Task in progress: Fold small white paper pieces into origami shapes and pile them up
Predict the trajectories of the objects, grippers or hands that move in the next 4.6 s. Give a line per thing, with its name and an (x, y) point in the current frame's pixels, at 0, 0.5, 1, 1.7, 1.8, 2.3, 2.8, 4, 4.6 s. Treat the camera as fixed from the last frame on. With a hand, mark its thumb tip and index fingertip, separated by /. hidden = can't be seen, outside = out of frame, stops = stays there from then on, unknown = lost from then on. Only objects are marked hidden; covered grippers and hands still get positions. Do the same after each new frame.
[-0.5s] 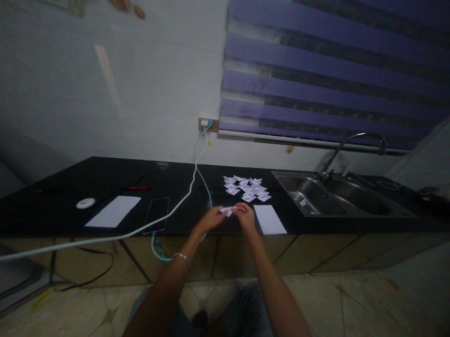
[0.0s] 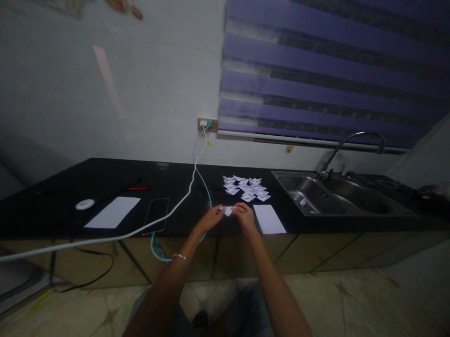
right hand: (233, 209)/(235, 207) (233, 209)/(235, 207) (233, 209)/(235, 207) (228, 214)/(231, 211) (226, 216)/(228, 212) (224, 216)/(225, 215) (225, 218)/(227, 213) (229, 212)/(230, 212) (229, 213)/(231, 212)

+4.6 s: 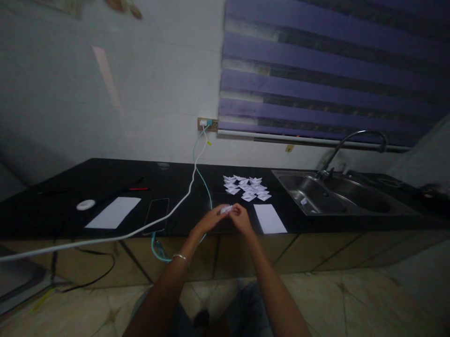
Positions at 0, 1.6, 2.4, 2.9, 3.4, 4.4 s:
left hand: (228, 213)/(231, 207) (228, 205)/(230, 217) (228, 217)/(224, 227) unknown

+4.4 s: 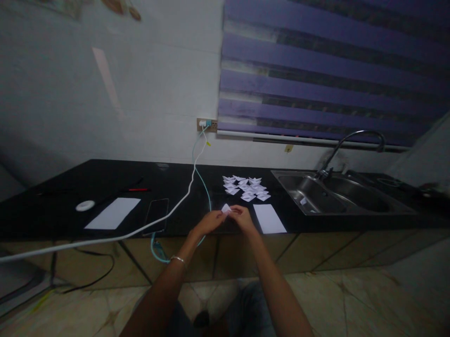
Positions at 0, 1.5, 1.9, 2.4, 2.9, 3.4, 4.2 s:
left hand: (227, 214)/(225, 222) (225, 211)/(226, 216) (225, 209)/(226, 215) (221, 206)/(224, 208) (220, 204)/(222, 206) (226, 209)/(224, 208) (224, 208)/(224, 213)
right hand: (228, 213)/(228, 210) (227, 213)/(226, 215) (229, 210)/(227, 212) (233, 206)/(232, 207) stops

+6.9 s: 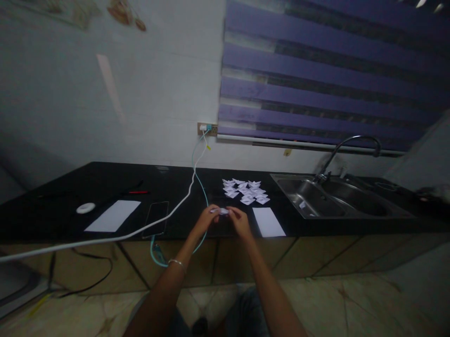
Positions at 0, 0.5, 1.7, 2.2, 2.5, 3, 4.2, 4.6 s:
small white origami paper boat: (222, 212) (220, 213) (222, 217) (225, 202) (227, 198) (228, 200) stops
right hand: (230, 211)/(227, 209) (229, 212)/(227, 210) (226, 216)/(223, 214) (232, 201)/(232, 201) (234, 200)/(233, 199) (237, 200)/(235, 200) (265, 238)/(262, 222) unknown

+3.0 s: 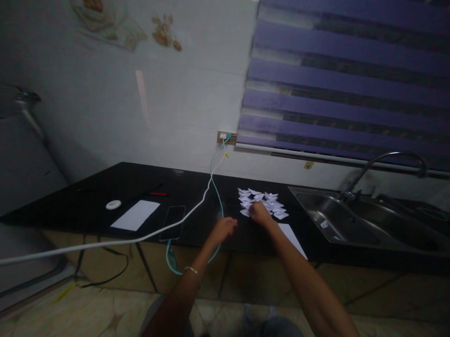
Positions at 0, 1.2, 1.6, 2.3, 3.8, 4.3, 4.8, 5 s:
white paper sheet: (292, 240) (287, 239) (285, 236) (282, 232) (240, 228) (241, 232) (241, 242) (245, 241)
right hand: (253, 212)/(250, 212) (283, 258)/(279, 239) unknown

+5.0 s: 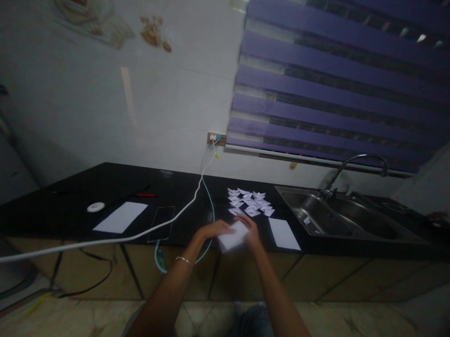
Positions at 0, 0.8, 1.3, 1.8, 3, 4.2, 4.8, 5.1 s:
white paper sheet: (233, 236) (229, 228) (228, 229) (228, 229) (227, 226) (227, 229) stops
left hand: (234, 231)/(231, 237) (230, 227)/(233, 225) (231, 226)/(232, 224) (231, 227)/(230, 232) (228, 226)/(229, 229) (225, 221)/(226, 226) (224, 217)/(226, 226) (224, 216)/(225, 225)
right hand: (239, 225)/(238, 216) (236, 221)/(235, 227) (236, 223)/(235, 229) (237, 221)/(234, 227) (232, 224)/(230, 229) (233, 226)/(233, 232) stops

